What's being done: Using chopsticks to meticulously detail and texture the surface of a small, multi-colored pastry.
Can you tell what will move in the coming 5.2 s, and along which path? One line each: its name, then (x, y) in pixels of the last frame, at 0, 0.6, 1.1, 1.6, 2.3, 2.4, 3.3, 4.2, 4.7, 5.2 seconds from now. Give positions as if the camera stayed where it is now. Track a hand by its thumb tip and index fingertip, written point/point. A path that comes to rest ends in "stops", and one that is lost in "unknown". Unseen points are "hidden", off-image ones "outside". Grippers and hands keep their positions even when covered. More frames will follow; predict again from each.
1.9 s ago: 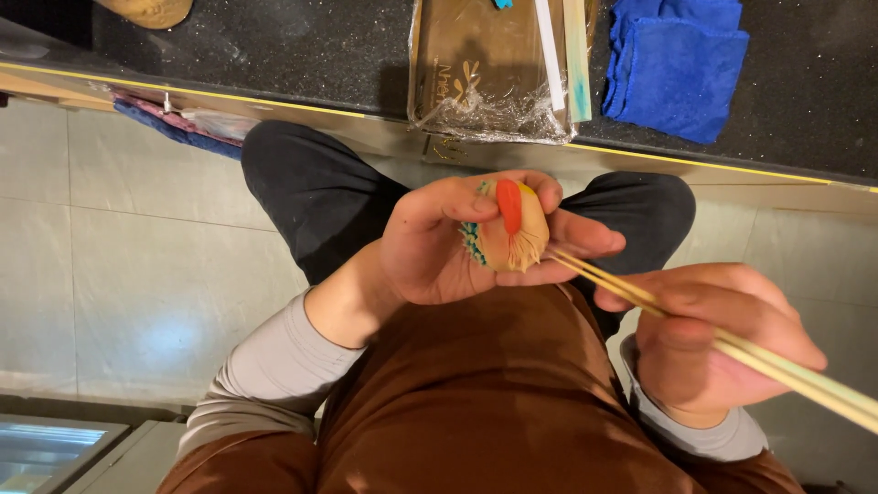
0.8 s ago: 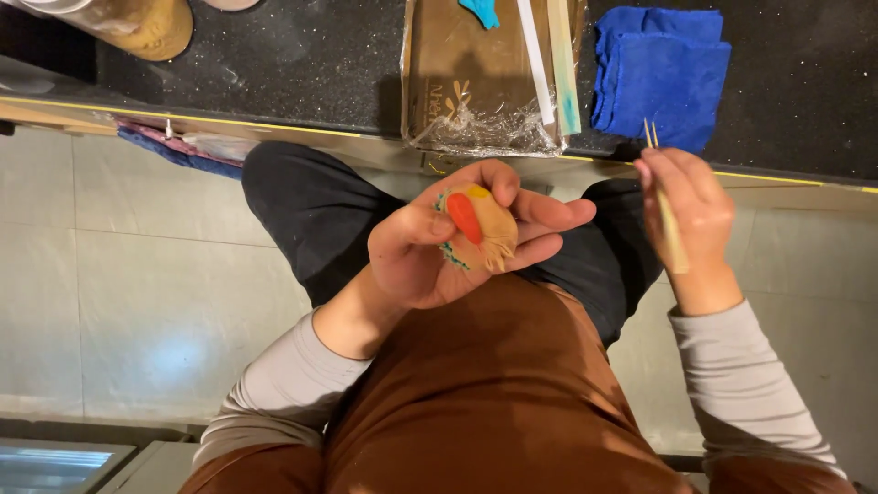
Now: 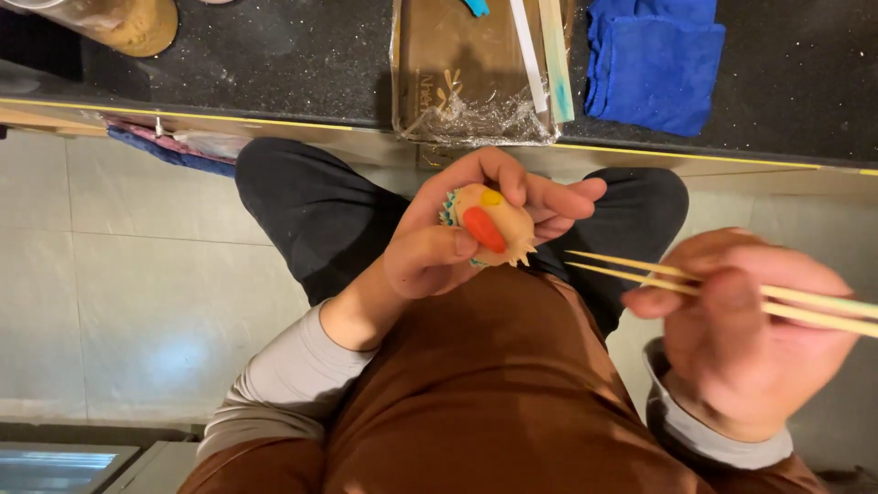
pair of pointed wooden chopsticks: (755, 294) (714, 274) (708, 275) (706, 274) (699, 267) (699, 267) (682, 257) (669, 255) (667, 256) (674, 264)
left hand: (484, 240)/(514, 208) (478, 248)/(508, 215) (475, 251)/(511, 218) (476, 247)/(509, 217) (479, 256)/(504, 218) (480, 255)/(502, 218) (470, 257)/(503, 219) stops
right hand: (726, 265)/(699, 269) (670, 242)/(644, 256) (657, 245)/(632, 261) (652, 244)/(623, 255) (656, 237)/(630, 238) (656, 239)/(630, 240) (650, 230)/(623, 232) (643, 227)/(612, 229) (640, 230)/(612, 230) (645, 230)/(606, 246)

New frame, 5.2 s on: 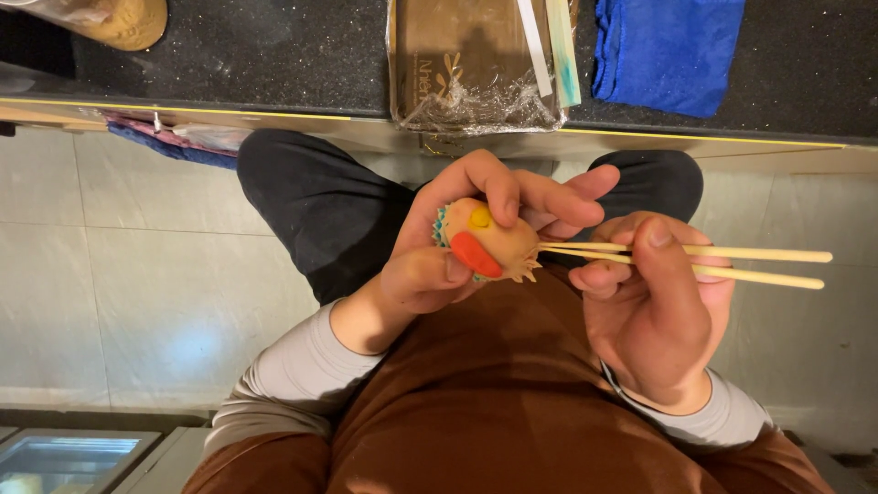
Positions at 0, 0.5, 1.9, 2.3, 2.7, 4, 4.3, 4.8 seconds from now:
small multi-colored pastry: (487, 240) (489, 236) (487, 191) (484, 179) (477, 162) (491, 155) stops
pair of pointed wooden chopsticks: (686, 259) (699, 270) (800, 121) (814, 127) (687, 142) (654, 312) (643, 309) (629, 314)
left hand: (472, 265)/(505, 221) (472, 259)/(504, 216) (473, 183)/(513, 165) (472, 164)/(502, 142) (451, 135)/(491, 118) (485, 162)/(490, 114) (485, 163)/(489, 115) (480, 157)/(483, 113)
right hand: (656, 224)/(614, 240) (669, 238)/(628, 246) (791, 78)/(767, 90) (776, 85)/(772, 95) (672, 99)/(671, 92) (599, 260)/(607, 225) (590, 261)/(596, 226) (576, 265)/(583, 236)

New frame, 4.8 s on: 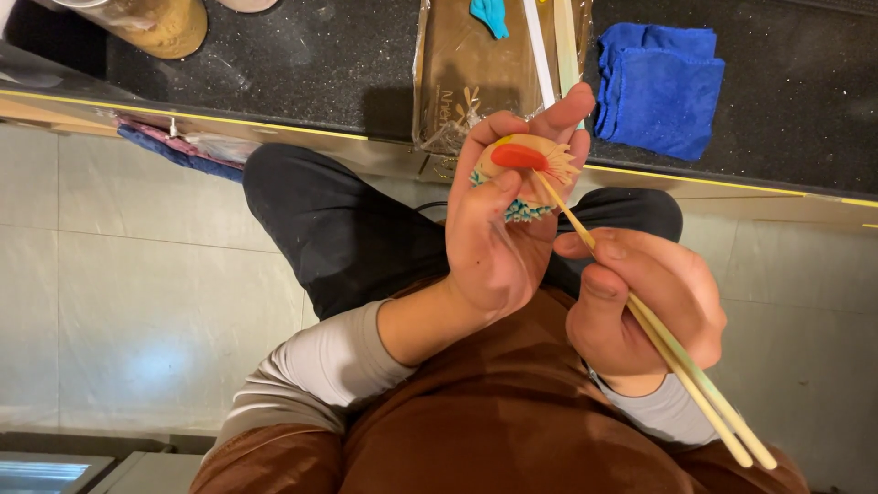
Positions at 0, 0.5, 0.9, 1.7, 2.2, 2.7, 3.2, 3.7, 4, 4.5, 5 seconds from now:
small multi-colored pastry: (524, 173) (523, 171) (524, 171) (527, 163) (533, 139) (557, 107) (542, 80) (537, 111) (527, 131) (523, 142) (524, 142)
pair of pointed wooden chopsticks: (650, 320) (655, 321) (657, 322) (688, 327) (731, 160) (809, 221) (760, 228) (717, 239) (711, 264) (697, 268) (690, 265)
left hand: (519, 175)/(521, 137) (515, 172)/(521, 138) (516, 172)/(523, 137) (513, 160)/(523, 128) (519, 132)/(525, 99) (556, 103)/(547, 77) (535, 87)/(523, 41) (533, 126)/(523, 76) (521, 144)/(513, 101) (519, 159)/(507, 113) (516, 160)/(506, 115)
right hand: (604, 274)/(607, 250) (610, 275)/(612, 249) (616, 278)/(615, 253) (651, 286)/(644, 259) (711, 122)/(700, 125) (809, 183)/(776, 177) (730, 171)/(687, 169) (695, 187)/(671, 183) (689, 214)/(666, 210) (671, 223)/(649, 215) (667, 219)/(647, 212)

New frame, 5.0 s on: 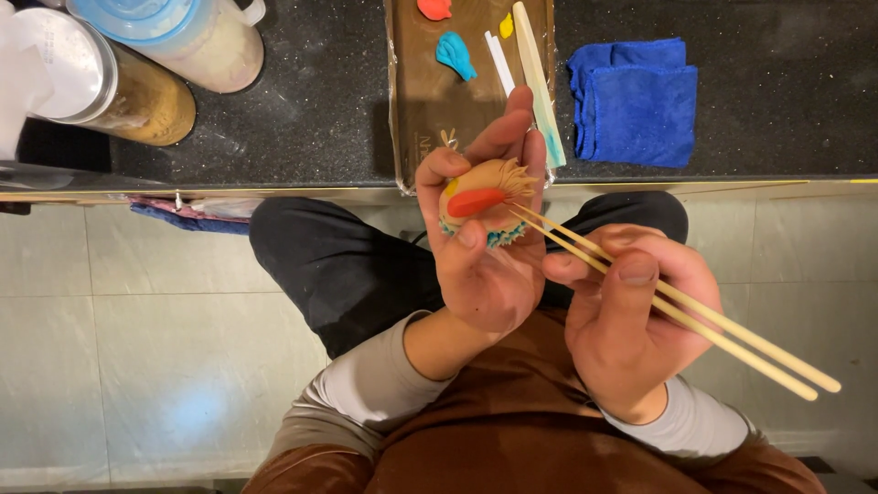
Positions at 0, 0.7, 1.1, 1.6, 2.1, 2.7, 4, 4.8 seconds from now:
pair of pointed wooden chopsticks: (668, 299) (669, 295) (671, 292) (677, 290) (679, 290) (676, 289) (677, 282) (689, 295)
left hand: (479, 222)/(467, 176) (478, 222)/(470, 177) (480, 222)/(471, 177) (481, 220)/(473, 175) (487, 222)/(472, 173) (493, 215)/(472, 173) (499, 222)/(478, 179) (508, 225)/(483, 185)
right hand: (638, 258)/(622, 246) (642, 253)/(624, 242) (647, 249)/(627, 242) (651, 247)/(629, 240) (652, 248)/(630, 241) (655, 248)/(637, 242) (653, 238)/(628, 240) (666, 247)/(625, 257)

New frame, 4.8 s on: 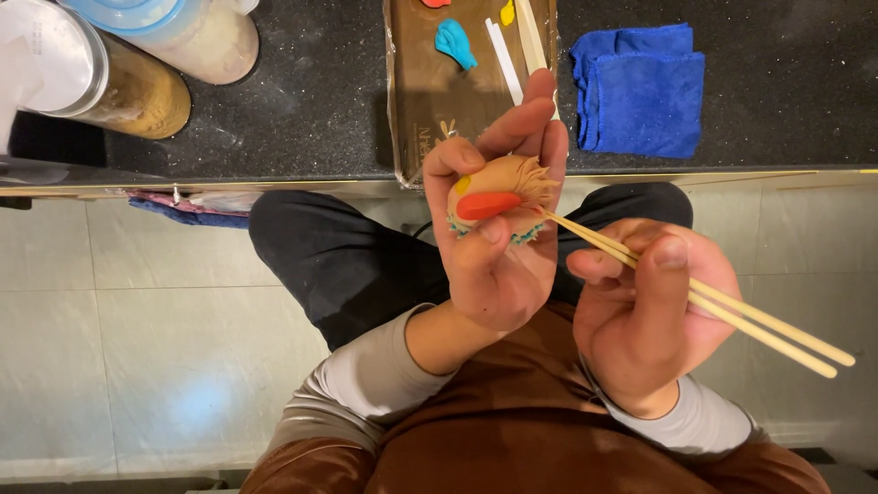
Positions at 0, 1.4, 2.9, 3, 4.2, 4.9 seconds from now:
small multi-colored pastry: (498, 199) (482, 236) (488, 262) (486, 270) (483, 296) (482, 296)
pair of pointed wooden chopsticks: (694, 291) (791, 169) (755, 301) (759, 303) (710, 310) (705, 310)
left hand: (508, 219)/(482, 179) (485, 238)/(488, 202) (493, 263)/(514, 239) (494, 272)/(518, 245) (479, 295)/(523, 280) (477, 294)/(524, 278)
right hand: (671, 241)/(628, 252) (761, 128)/(751, 131) (744, 292)/(714, 269) (753, 296)/(723, 273) (674, 309)/(637, 284) (666, 310)/(630, 282)

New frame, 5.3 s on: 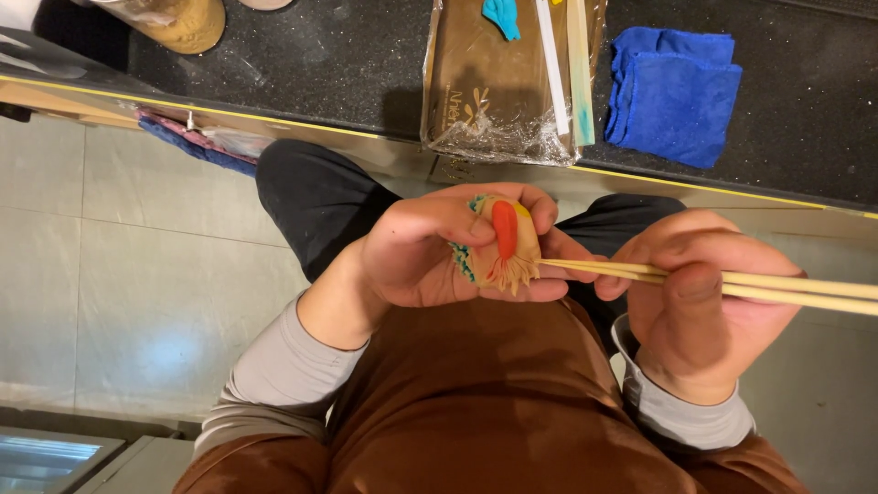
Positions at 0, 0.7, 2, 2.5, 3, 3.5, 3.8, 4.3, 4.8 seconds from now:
small multi-colored pastry: (498, 243) (498, 243) (496, 249) (494, 246) (490, 239) (479, 228) (492, 227) (499, 222) (509, 219)
pair of pointed wooden chopsticks: (724, 283) (723, 287) (708, 292) (708, 297) (702, 297) (742, 228) (784, 183) (768, 198) (755, 212)
left hand: (490, 236)/(540, 231) (490, 233)/(542, 224) (483, 242)/(534, 241) (481, 241)/(528, 240) (476, 232)/(528, 229) (458, 218)/(509, 218) (478, 221)/(517, 218) (482, 220)/(525, 217) (489, 218)/(539, 213)
right hand: (693, 277)/(658, 258) (685, 283)/(662, 263) (664, 286)/(644, 266) (656, 282)/(640, 279) (648, 284)/(636, 272) (857, 247)/(817, 230) (762, 142)/(751, 163) (762, 167)/(759, 170) (747, 165)/(729, 169)

